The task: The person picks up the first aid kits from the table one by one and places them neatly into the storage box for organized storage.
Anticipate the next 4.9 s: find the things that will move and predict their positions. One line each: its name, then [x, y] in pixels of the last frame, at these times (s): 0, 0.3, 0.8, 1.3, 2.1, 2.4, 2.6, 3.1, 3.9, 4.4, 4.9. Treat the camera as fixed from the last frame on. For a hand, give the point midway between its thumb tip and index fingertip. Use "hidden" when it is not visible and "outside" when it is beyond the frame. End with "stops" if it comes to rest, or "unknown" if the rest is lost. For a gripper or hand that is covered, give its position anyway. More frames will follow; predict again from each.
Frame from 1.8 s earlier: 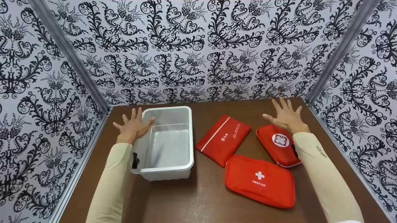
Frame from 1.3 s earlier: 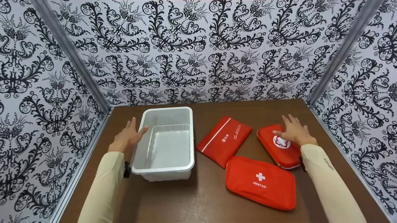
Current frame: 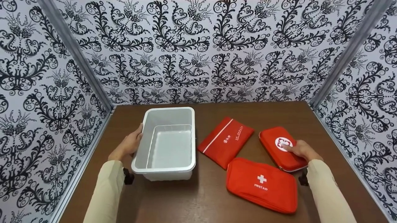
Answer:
red hard first aid case with round white emblem: [283, 148] [283, 148] [284, 148] [279, 147] [278, 141] [276, 137] [274, 135] [267, 132] [245, 132] [227, 134] [211, 134]
right hand: [288, 149] [289, 150] [289, 150] [289, 144] [289, 136] [287, 132] [285, 130] [279, 128] [256, 130] [239, 132] [224, 131]

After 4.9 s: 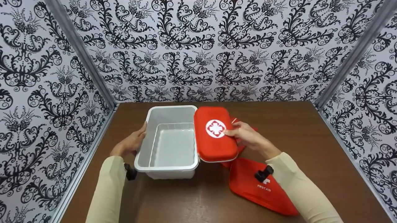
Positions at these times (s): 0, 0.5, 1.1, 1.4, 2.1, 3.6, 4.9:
red hard first aid case with round white emblem: [215, 133] [197, 133] [180, 131] [176, 130] [171, 132] [168, 145] [170, 148]
right hand: [228, 131] [208, 133] [189, 133] [185, 130] [185, 128] [183, 137] [176, 141]

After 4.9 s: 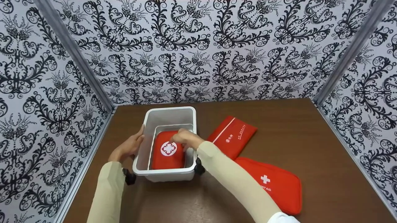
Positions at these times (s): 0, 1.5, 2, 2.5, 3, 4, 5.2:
right hand: [174, 143] [192, 147] [213, 146] [232, 152] [248, 158] [263, 170] [263, 168]

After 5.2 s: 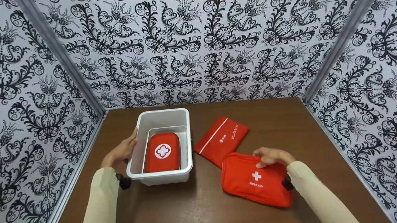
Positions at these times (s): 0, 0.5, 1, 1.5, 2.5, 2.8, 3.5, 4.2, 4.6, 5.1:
red zippered FIRST AID bag with white cross: [257, 180] [255, 172] [246, 162] [237, 152] [212, 141] [204, 138] [183, 136] [166, 138] [164, 139] [162, 140]
right hand: [257, 167] [255, 160] [251, 149] [246, 143] [224, 135] [216, 132] [195, 132] [180, 135] [177, 135] [173, 136]

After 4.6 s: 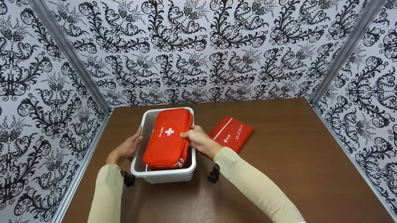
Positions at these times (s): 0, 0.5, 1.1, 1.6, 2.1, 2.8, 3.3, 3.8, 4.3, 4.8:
red zippered FIRST AID bag with white cross: [168, 138] [166, 139] [164, 142] [164, 145] [165, 148] stops
right hand: [181, 134] [177, 135] [174, 140] [176, 144] [175, 141] [181, 133] [197, 129] [221, 129] [236, 136] [242, 142]

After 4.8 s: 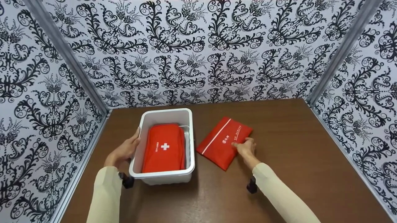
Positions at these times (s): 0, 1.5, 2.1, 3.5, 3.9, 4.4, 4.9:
flat red first aid pouch with white stripe: [225, 142] [225, 142] [226, 143] [226, 141] [225, 139] [223, 135] [221, 131]
right hand: [241, 143] [235, 150] [238, 147] [238, 141] [238, 138] [237, 133] [235, 129]

